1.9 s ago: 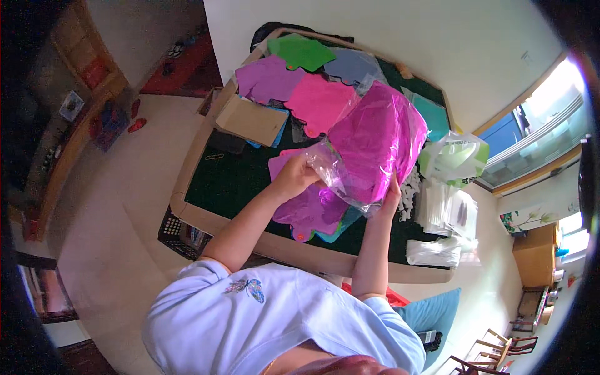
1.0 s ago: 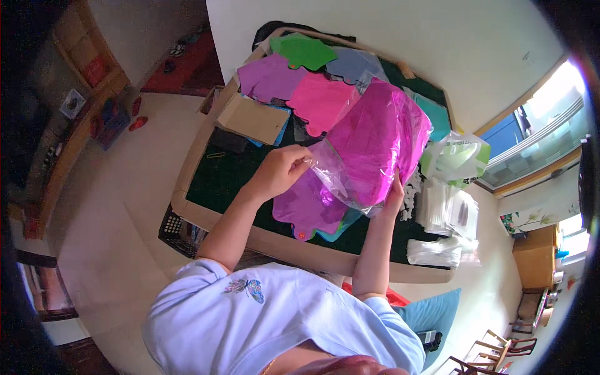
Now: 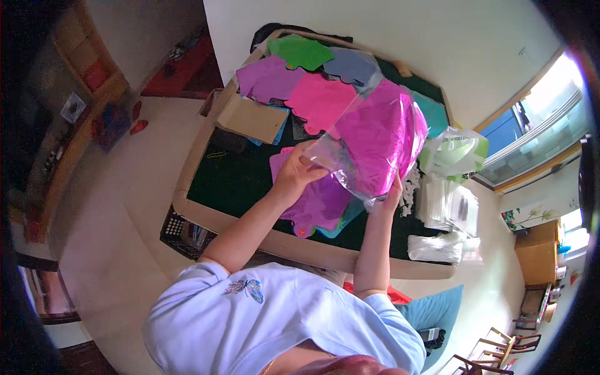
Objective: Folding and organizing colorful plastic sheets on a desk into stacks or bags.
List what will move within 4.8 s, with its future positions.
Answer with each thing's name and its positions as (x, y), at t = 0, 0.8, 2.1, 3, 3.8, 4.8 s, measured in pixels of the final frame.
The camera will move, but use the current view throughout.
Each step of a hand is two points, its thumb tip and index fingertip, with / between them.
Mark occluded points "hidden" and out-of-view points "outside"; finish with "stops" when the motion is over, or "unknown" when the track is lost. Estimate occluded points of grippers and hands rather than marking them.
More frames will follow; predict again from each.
stack of magenta foil sheets: (379, 137) (380, 137) (403, 142) (384, 131) (390, 131) (356, 123)
clear plastic bag: (361, 150) (361, 153) (389, 157) (369, 151) (371, 157) (348, 132)
left hand: (324, 168)/(325, 152) (323, 188)/(316, 188) (348, 207)/(345, 211) (358, 198)/(357, 206) (340, 201)/(345, 190) (341, 164)/(345, 148)
right hand: (396, 168)/(386, 158) (402, 166)/(395, 157) (410, 171)/(402, 161) (399, 169)/(389, 156) (401, 172)/(392, 159) (377, 168)/(379, 153)

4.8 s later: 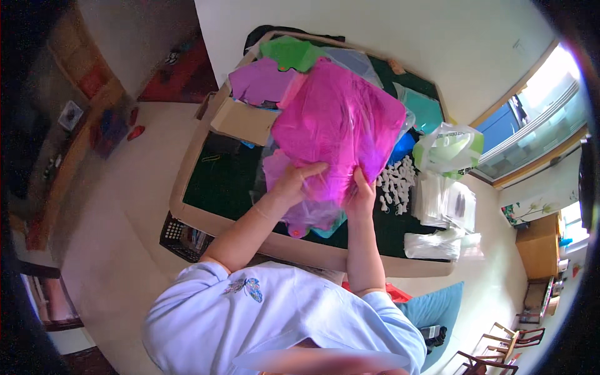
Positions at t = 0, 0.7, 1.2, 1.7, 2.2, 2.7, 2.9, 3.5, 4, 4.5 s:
stack of magenta foil sheets: (337, 127) (297, 114) (290, 160) (213, 130) (236, 91) (295, 99) (312, 103) (395, 47) (389, 76) (391, 86)
clear plastic bag: (328, 136) (297, 96) (310, 76) (307, 63) (314, 94) (299, 83) (293, 78) stops
left hand: (322, 167)/(327, 152) (259, 141)/(252, 113) (216, 186)/(220, 167) (127, 146)/(131, 126) (152, 89)/(158, 75) (252, 72)/(251, 65) (278, 73)/(275, 68) (303, 82)/(304, 81) (317, 80)/(319, 79) (302, 86)/(304, 84)
right hand: (360, 170)/(363, 155) (371, 101)/(359, 101) (364, 17)/(357, 19) (325, 66)/(319, 68) (305, 75)/(307, 78) (299, 74)/(288, 74) (315, 76)/(319, 69) (399, 35)/(400, 32) (400, 66)/(401, 66) (352, 53)/(358, 46)

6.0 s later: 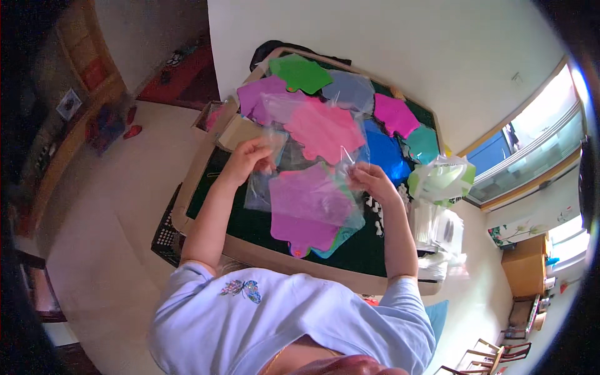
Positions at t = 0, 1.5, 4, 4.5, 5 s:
clear plastic bag: (307, 159) (330, 189) (339, 205) (318, 170) (299, 176)
left hand: (271, 148)/(279, 140) (338, 174)/(348, 172) (343, 202)/(334, 220) (322, 169)/(321, 170) (311, 176)/(314, 184)
right hand: (359, 166)/(351, 166) (336, 150)/(342, 136) (346, 196)/(339, 186) (327, 173)/(319, 166) (313, 205)/(311, 178)

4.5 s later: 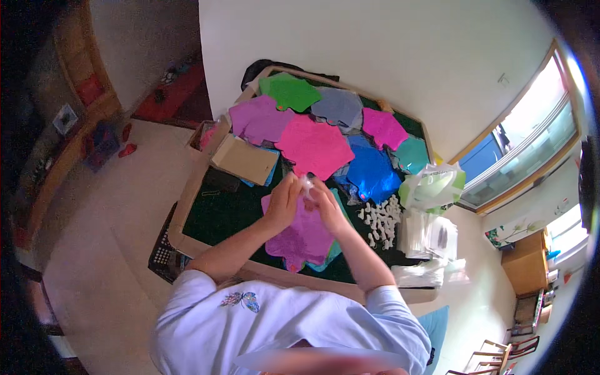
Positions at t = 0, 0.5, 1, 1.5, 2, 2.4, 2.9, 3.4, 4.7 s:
clear plastic bag: (307, 187) (286, 190) (320, 232) (253, 192) (217, 169) hidden hidden hidden hidden
left hand: (305, 186)/(305, 187) (295, 192)/(299, 200) (312, 216)/(311, 253) (291, 233)/(285, 237) (199, 184)/(205, 182) (164, 171)/(162, 173) (202, 143)/(205, 151) (237, 141)/(236, 142) (272, 125)/(271, 125)
right hand: (310, 189)/(303, 183) (298, 218)/(296, 194) (335, 210)/(311, 188) (275, 187)/(270, 198) (250, 193)/(249, 178) (279, 191)/(275, 183) (317, 183)/(315, 179) (387, 131)/(388, 128) (383, 114)/(383, 114)

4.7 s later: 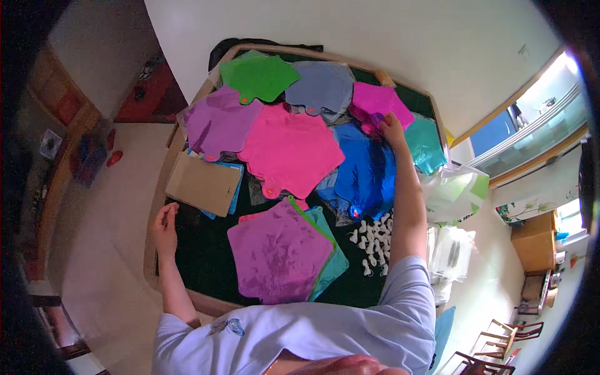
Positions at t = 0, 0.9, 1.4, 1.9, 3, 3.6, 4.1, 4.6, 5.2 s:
single magenta foil sheet: hidden (379, 103) (392, 91) (391, 100) (413, 184) (234, 351) (235, 360) (242, 353) (238, 361)
mixed-color sheet stack with purple top: (281, 251) (281, 251) (281, 251) (281, 251) (281, 251) (281, 251) (237, 371) (243, 364) (237, 369)
left hand: (171, 209)/(173, 205) (191, 184)/(191, 178) (343, 138)/(351, 126) (370, 104)/(374, 96) (358, 243)/(383, 231) outside/(226, 374) (210, 365)/(200, 355) (220, 340)/(212, 328) (209, 359)/(203, 357)
right hand: (377, 121)/(378, 120) (404, 86)/(405, 84) (375, 100)/(370, 93) (381, 117)/(383, 106) (394, 181)/(386, 162) (273, 346)/(280, 337) (269, 349)/(273, 343) (269, 351)/(276, 344) (281, 367)/(285, 362)

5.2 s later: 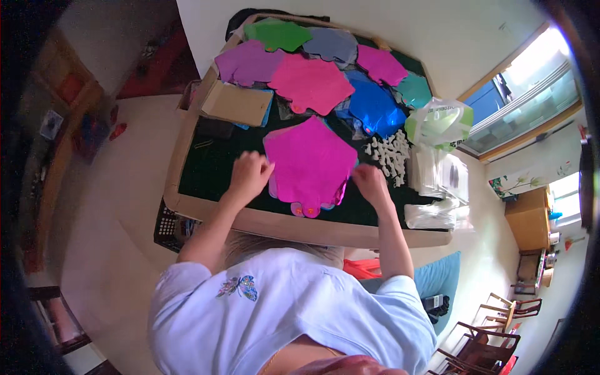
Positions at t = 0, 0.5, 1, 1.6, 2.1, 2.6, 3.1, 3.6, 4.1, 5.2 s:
single magenta foil sheet: (310, 163) (318, 155) (311, 162) (311, 167) (309, 152) (312, 155) (312, 156) (315, 157) (313, 158) (306, 148)
mixed-color sheet stack with purple top: (305, 183) (280, 158) (298, 167) (306, 181) hidden hidden hidden hidden hidden hidden
left hand: (276, 165)/(268, 166) (274, 167)/(268, 159) (280, 159)/(276, 141) (309, 122)/(307, 118) (285, 177)/(280, 177) (292, 201)/(294, 193) (305, 202)/(307, 198) (305, 129)/(303, 122) (307, 117)/(308, 112) (292, 187)/(291, 185)
right hand: (354, 169)/(356, 168) (352, 167)/(353, 161) (335, 142)/(337, 126) (327, 126)/(330, 121) (330, 182)/(328, 179) (331, 183)/(329, 180) (342, 131)/(342, 124) (338, 123)/(339, 117) (330, 115)/(332, 112) (316, 184)/(311, 185)

